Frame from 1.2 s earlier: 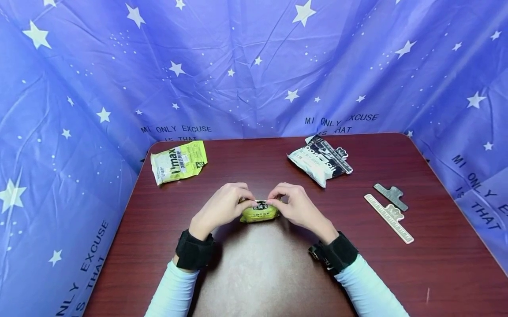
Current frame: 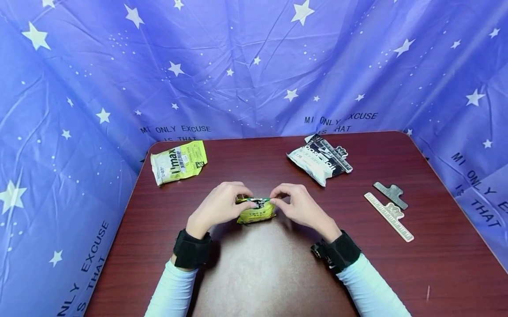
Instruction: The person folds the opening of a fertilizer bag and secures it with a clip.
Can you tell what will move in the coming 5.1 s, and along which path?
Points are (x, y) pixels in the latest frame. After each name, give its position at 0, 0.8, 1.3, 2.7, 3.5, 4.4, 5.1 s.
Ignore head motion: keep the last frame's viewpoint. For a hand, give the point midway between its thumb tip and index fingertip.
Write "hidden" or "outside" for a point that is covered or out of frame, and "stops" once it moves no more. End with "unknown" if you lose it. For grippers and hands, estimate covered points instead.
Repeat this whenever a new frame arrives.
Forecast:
long white bag clip: (390, 216) (390, 216) hidden (315, 203) (299, 195) (290, 199) (288, 199)
right hand: (277, 201) (303, 186) (376, 191) (324, 198) (307, 198) (298, 202) (295, 202)

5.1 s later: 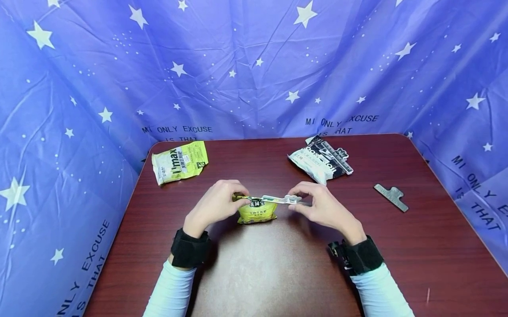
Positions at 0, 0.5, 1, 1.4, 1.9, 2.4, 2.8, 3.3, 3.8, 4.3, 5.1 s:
small yellow and green fertilizer bag: (257, 210) (259, 211) (260, 212) (261, 213) (264, 213) (266, 213) (266, 214) (266, 213) (266, 213) (270, 210) (271, 208)
long white bag clip: (290, 200) (287, 200) (281, 201) (280, 201) (276, 201) (275, 202) (274, 200) (274, 199) (274, 199) (277, 195) (275, 193)
right hand: (296, 203) (293, 203) (288, 203) (287, 203) (282, 203) (282, 203) (282, 203) (288, 201) (287, 200) (290, 195) (286, 202)

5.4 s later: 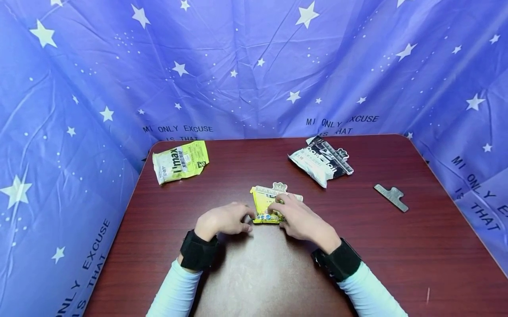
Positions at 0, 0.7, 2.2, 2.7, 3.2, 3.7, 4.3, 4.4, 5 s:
small yellow and green fertilizer bag: (267, 208) (264, 192) (263, 168) stops
long white bag clip: (279, 192) (272, 177) (269, 157) stops
left hand: (259, 228) (258, 233) (258, 235) (258, 234) (258, 234) (259, 230) (261, 230) (261, 230) (256, 210)
right hand: (280, 219) (280, 200) (270, 185) (309, 163) (317, 166) (318, 168) (310, 174) (310, 174) (283, 179)

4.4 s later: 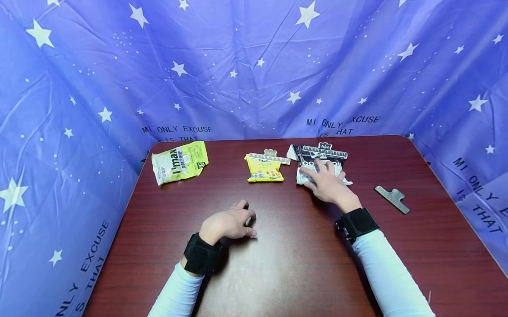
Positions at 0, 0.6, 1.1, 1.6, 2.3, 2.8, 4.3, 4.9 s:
lime and white Umax fertilizer bag: (179, 162) (179, 162) (180, 161) (200, 169) (223, 182) (218, 196) (247, 193) (252, 197)
left hand: (261, 232) (255, 212) (210, 183) (234, 197) (230, 198) (212, 178) (241, 179) (257, 196)
right hand: (310, 175) (283, 180) (274, 179) (262, 192) (259, 200) (257, 200) (271, 189) (275, 185)

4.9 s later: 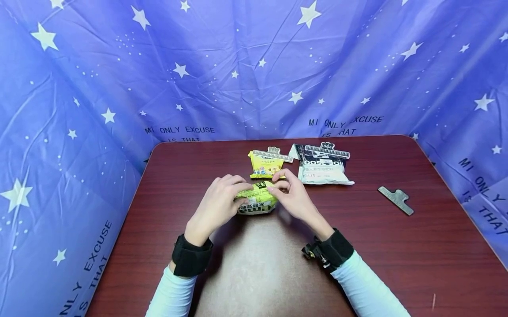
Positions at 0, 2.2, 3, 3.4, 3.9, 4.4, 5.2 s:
left hand: (258, 196) (248, 201) (253, 197) (256, 198) (253, 198) (240, 198) (259, 196)
right hand: (276, 186) (274, 198) (265, 197) (264, 197) (260, 197) (268, 198) (277, 198)

